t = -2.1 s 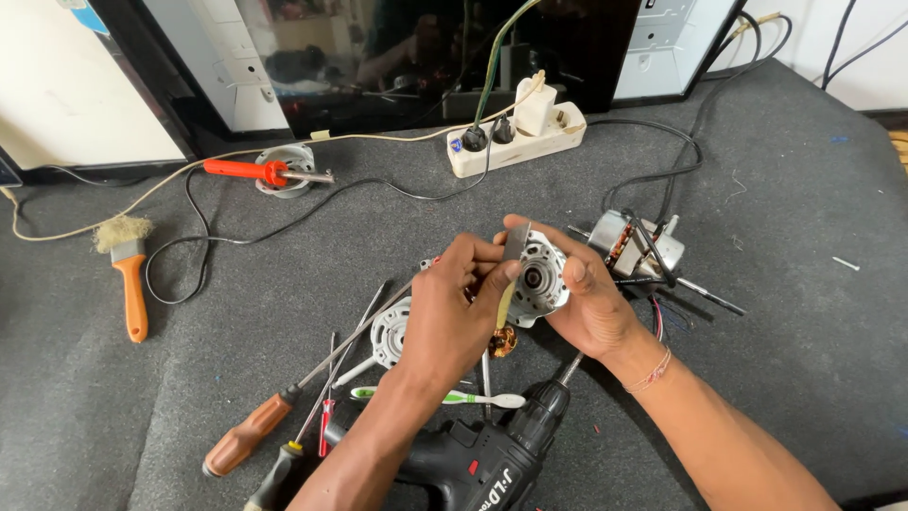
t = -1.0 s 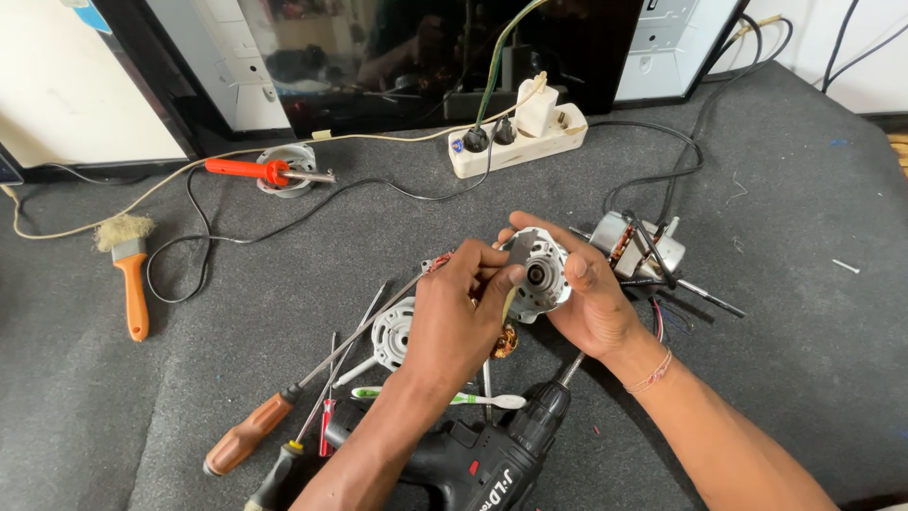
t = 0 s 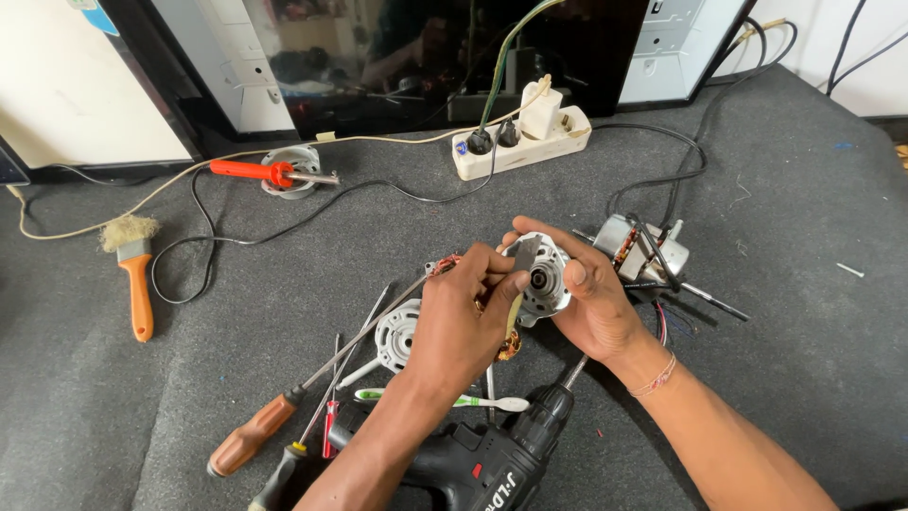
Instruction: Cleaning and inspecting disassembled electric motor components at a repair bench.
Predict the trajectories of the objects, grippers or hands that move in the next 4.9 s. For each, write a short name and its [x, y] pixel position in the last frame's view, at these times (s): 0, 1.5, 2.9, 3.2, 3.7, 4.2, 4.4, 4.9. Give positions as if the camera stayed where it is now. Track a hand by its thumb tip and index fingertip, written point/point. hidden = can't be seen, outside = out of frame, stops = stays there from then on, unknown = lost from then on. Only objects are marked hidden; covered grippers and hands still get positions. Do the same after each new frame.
silver motor end cover with bearing: [538, 277] [541, 275] [544, 270] [567, 256] [562, 265] stops
flat metal file with yellow handle: [518, 284] [516, 283] [493, 273] [495, 275] [508, 286] [516, 283] stops
left hand: [522, 274]/[512, 274] [518, 276]/[513, 273] [503, 267]/[500, 264] [505, 267]/[502, 262] [523, 279]/[516, 272] [519, 284]/[515, 278] [513, 281]/[511, 276] [518, 287]/[516, 284]
right hand: [578, 267]/[522, 218] [592, 255]/[520, 215] [598, 259]/[525, 218] [632, 230]/[539, 196] [593, 268]/[524, 216] [574, 268]/[520, 220] [578, 269]/[522, 217] [579, 264]/[525, 214]

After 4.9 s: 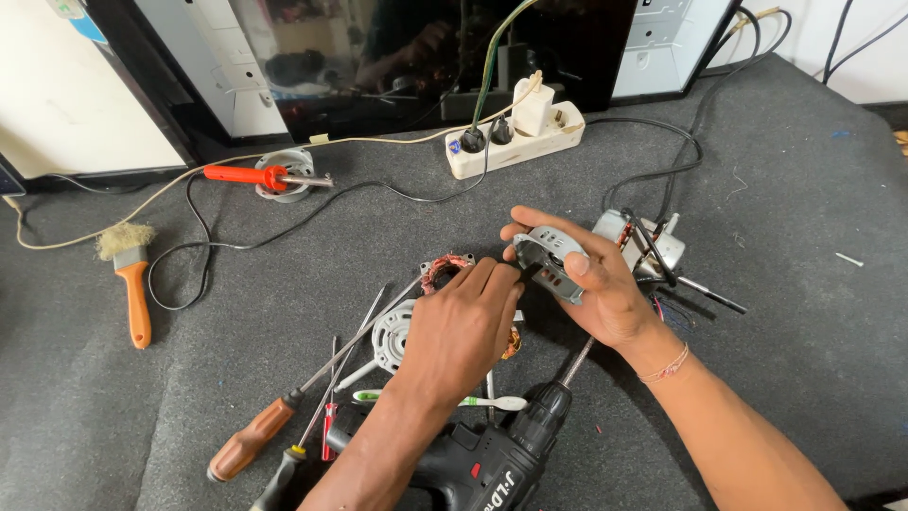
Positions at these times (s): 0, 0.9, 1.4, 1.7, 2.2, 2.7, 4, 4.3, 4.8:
flat metal file with yellow handle: [516, 282] [524, 288] [527, 288] [527, 288] [528, 290] stops
left hand: [513, 285]/[511, 282] [526, 295]/[525, 285] [526, 297]/[526, 287] [525, 300]/[520, 291] [526, 300]/[521, 295] [530, 303]/[524, 301] stops
right hand: [571, 261]/[518, 212] [577, 267]/[519, 217] [578, 275]/[518, 220] stops

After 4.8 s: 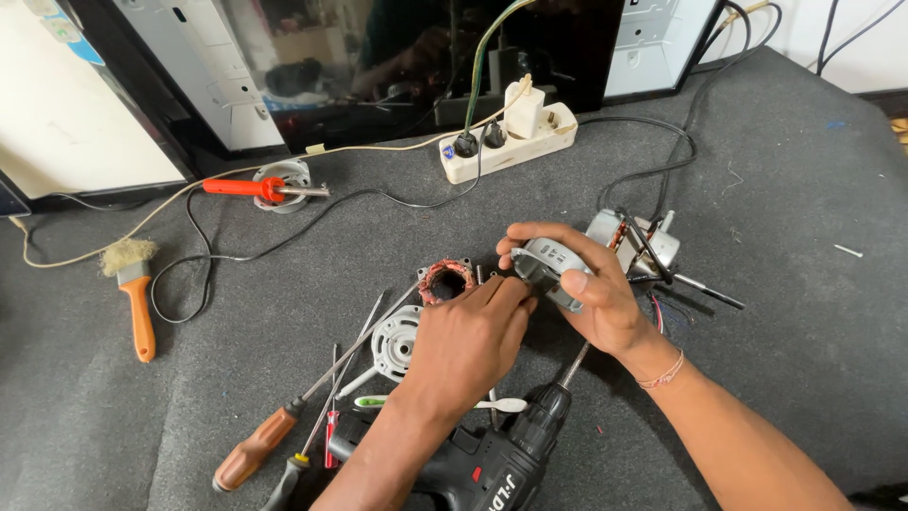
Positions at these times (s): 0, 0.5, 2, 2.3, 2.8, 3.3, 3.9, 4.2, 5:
right hand: [565, 282]/[510, 228] [566, 281]/[511, 228] [576, 282]/[516, 227] [577, 282]/[516, 226] [580, 280]/[520, 226] [575, 286]/[517, 233] [575, 286]/[517, 231] [573, 287]/[515, 232] [577, 286]/[527, 242]

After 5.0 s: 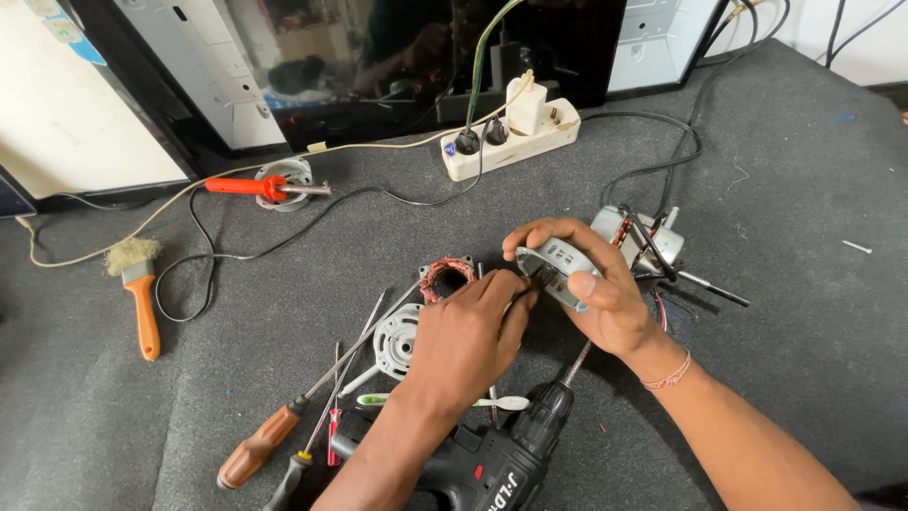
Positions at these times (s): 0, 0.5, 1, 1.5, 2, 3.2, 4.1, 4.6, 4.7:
right hand: [574, 287]/[525, 242] [572, 292]/[532, 248] [580, 283]/[536, 242] [584, 282]/[540, 239] [580, 284]/[539, 238] [575, 277]/[542, 230] [566, 274]/[532, 232] stops

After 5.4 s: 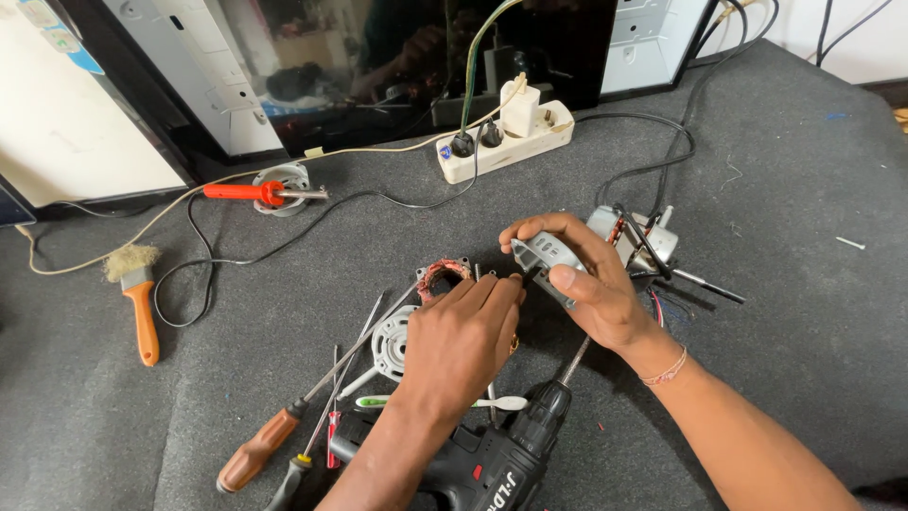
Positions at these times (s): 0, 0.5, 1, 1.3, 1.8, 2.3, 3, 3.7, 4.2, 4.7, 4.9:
silver motor end cover with bearing: [548, 267] [584, 246] [574, 249] [576, 253] [580, 251] [577, 253] [568, 261] [566, 271] [573, 265] [578, 250] [576, 250]
flat metal file with yellow handle: [515, 288] [500, 286] [499, 283] [499, 281] [510, 291] [510, 292] [498, 284] [491, 284] [495, 290] [511, 300] [512, 297]
left hand: [509, 296]/[515, 294] [511, 285]/[508, 276] [502, 282]/[501, 275] [499, 277]/[500, 270] [510, 290]/[509, 280] [510, 293]/[508, 281] [500, 285]/[495, 278] [499, 283]/[487, 278] [500, 291]/[492, 285] [513, 301]/[505, 297] [516, 299]/[508, 294]
right hand: [553, 277]/[519, 236] [631, 205]/[559, 193] [609, 204]/[557, 190] [600, 204]/[554, 199] [608, 201]/[562, 198] [601, 203]/[562, 200] [587, 212]/[548, 211] [575, 220]/[538, 225] [588, 212]/[550, 216] [616, 196]/[561, 198] [615, 198]/[562, 197]

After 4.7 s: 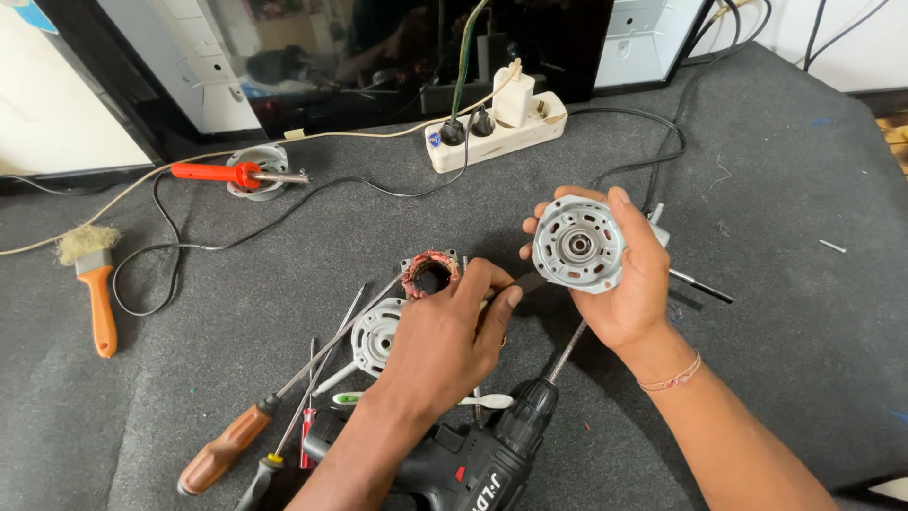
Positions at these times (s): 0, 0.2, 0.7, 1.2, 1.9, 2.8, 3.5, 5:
silver motor end cover with bearing: [579, 244] [576, 244] [570, 247] [576, 249] [577, 251] [569, 248] [566, 245] [550, 220]
flat metal file with yellow handle: [508, 294] [509, 291] [503, 281] [514, 285] [509, 283] [511, 288] [520, 289] [481, 276]
left hand: [511, 295]/[502, 290] [514, 293]/[505, 288] [505, 281]/[496, 274] [516, 285]/[504, 276] [511, 283]/[497, 269] [514, 284]/[502, 278] [522, 289]/[510, 280] [490, 274]/[485, 270]
right hand: [621, 189]/[563, 189] [620, 192]/[564, 188] [611, 200]/[560, 194] [626, 208]/[576, 195] [631, 209]/[576, 197] [625, 207]/[569, 195] [581, 218]/[565, 194] [602, 222]/[548, 171]

